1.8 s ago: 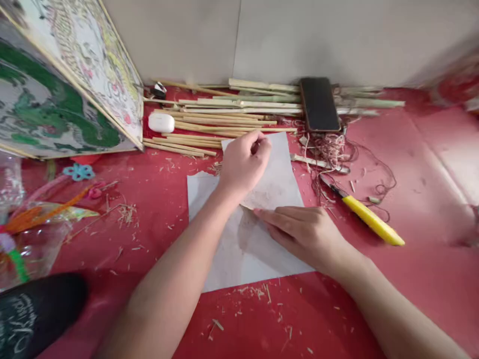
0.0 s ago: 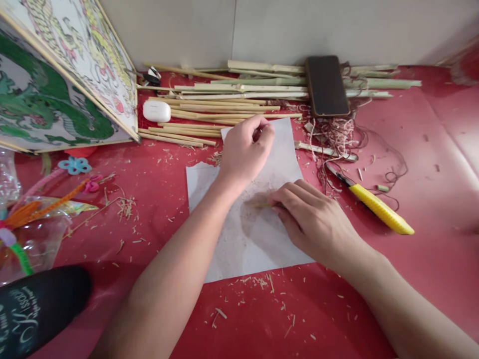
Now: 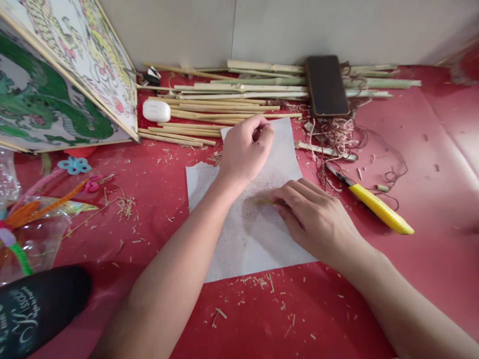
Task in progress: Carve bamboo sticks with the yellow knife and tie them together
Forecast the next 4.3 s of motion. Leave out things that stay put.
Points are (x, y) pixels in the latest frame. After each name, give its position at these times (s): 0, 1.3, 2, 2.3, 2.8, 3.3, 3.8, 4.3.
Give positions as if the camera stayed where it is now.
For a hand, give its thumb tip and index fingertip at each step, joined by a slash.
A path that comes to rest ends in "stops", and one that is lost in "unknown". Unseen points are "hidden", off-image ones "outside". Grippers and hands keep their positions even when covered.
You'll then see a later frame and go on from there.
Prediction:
short thin bamboo stick: (265, 201) (281, 183) (266, 195) (288, 177) (283, 180) (265, 194) (263, 196) (258, 200)
right hand: (282, 202)/(272, 202) (289, 193)/(276, 185) (277, 205)/(264, 197) (295, 185)/(285, 177) (289, 191)/(276, 183) (278, 204)/(267, 195) (276, 206)/(262, 198) (274, 209)/(261, 202)

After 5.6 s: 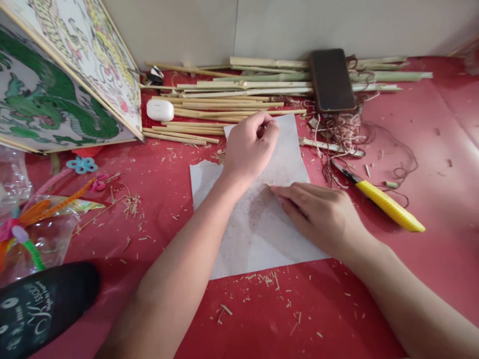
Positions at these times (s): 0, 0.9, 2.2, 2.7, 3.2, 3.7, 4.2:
short thin bamboo stick: (272, 188) (275, 186) (280, 180) (266, 196) (258, 204) (258, 205) (267, 194)
right hand: (285, 199)/(270, 190) (286, 197)/(274, 188) (291, 192)/(278, 185) (280, 207)/(267, 196) (277, 214)/(260, 204) (277, 214)/(260, 204) (282, 204)/(267, 196)

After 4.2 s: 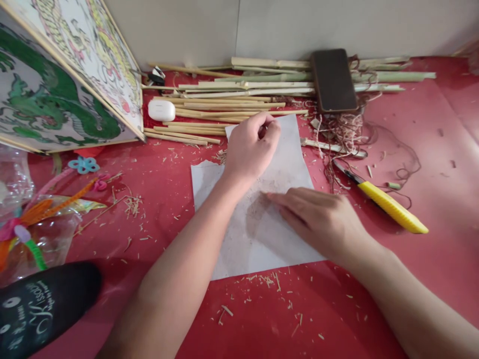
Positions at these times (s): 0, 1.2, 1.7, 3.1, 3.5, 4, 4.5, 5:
short thin bamboo stick: (268, 195) (279, 183) (279, 183) (283, 183) (283, 182) (276, 186) (269, 191) (261, 201)
right hand: (283, 205)/(268, 197) (290, 193)/(276, 185) (291, 194)/(277, 186) (290, 192)/(284, 184) (291, 191)/(285, 182) (285, 198)/(277, 189) (287, 200)/(275, 193) (282, 207)/(266, 201)

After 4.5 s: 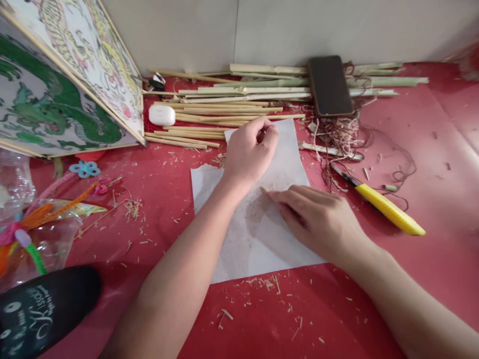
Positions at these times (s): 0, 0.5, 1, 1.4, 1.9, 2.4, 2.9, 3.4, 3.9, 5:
short thin bamboo stick: (268, 193) (260, 203) (259, 204) (263, 199) (269, 194) (262, 201) (273, 189) (289, 176) (258, 207) (264, 155)
left hand: (277, 123)/(276, 141) (278, 123)/(275, 141) (278, 123)/(275, 141) (279, 123)/(276, 141) (280, 123)/(277, 141) (279, 124)/(276, 141) (278, 123)/(276, 142) (281, 124)/(277, 142) (281, 127)/(278, 142) (261, 104)/(265, 121)
right hand: (286, 203)/(274, 195) (281, 210)/(265, 203) (283, 207)/(265, 204) (279, 212)/(264, 204) (285, 202)/(271, 198) (285, 204)/(270, 204) (292, 197)/(276, 196) (299, 188)/(283, 187) (285, 206)/(270, 205) (281, 156)/(260, 156)

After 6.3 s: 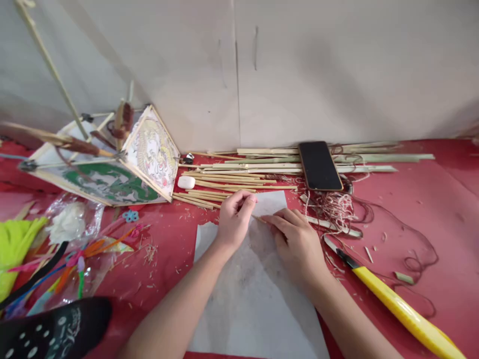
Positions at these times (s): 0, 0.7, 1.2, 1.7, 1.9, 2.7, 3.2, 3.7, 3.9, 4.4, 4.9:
short thin bamboo stick: (259, 217) (260, 220) (258, 221) (273, 211) (267, 215) (263, 214) (258, 218) (257, 221) (256, 216) (247, 231) (254, 219)
left hand: (254, 194)/(256, 203) (247, 196)/(251, 206) (246, 195)/(251, 203) (258, 202)/(261, 212) (260, 204)/(262, 212) (240, 191)/(248, 201) (233, 188)/(246, 200) stops
right hand: (275, 224)/(259, 217) (276, 227)/(256, 220) (275, 228)/(255, 222) (279, 217)/(272, 208) (275, 218)/(268, 212) (274, 220)/(268, 214) (271, 222)/(265, 220) (266, 230)/(255, 220) (268, 227)/(257, 217) (261, 236)/(245, 229) (265, 231)/(250, 222)

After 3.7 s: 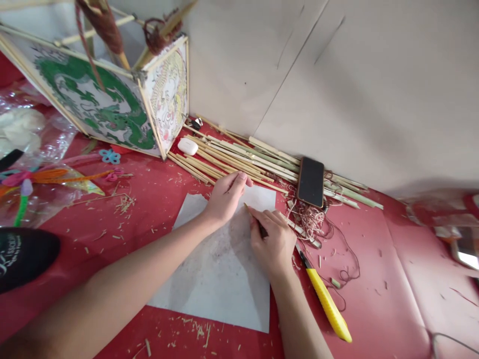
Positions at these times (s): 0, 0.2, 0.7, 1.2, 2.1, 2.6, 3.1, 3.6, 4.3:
short thin bamboo stick: (249, 209) (249, 205) (236, 215) (247, 206) (236, 210) (237, 211) (252, 206) (238, 213) (253, 207)
right hand: (255, 219)/(247, 208) (258, 217)/(250, 205) (249, 223)/(235, 213) (254, 220)/(242, 208) (253, 221)/(238, 210) (248, 222)/(238, 212) (251, 218)/(244, 210) (248, 224)/(237, 216) (253, 222)/(246, 212)

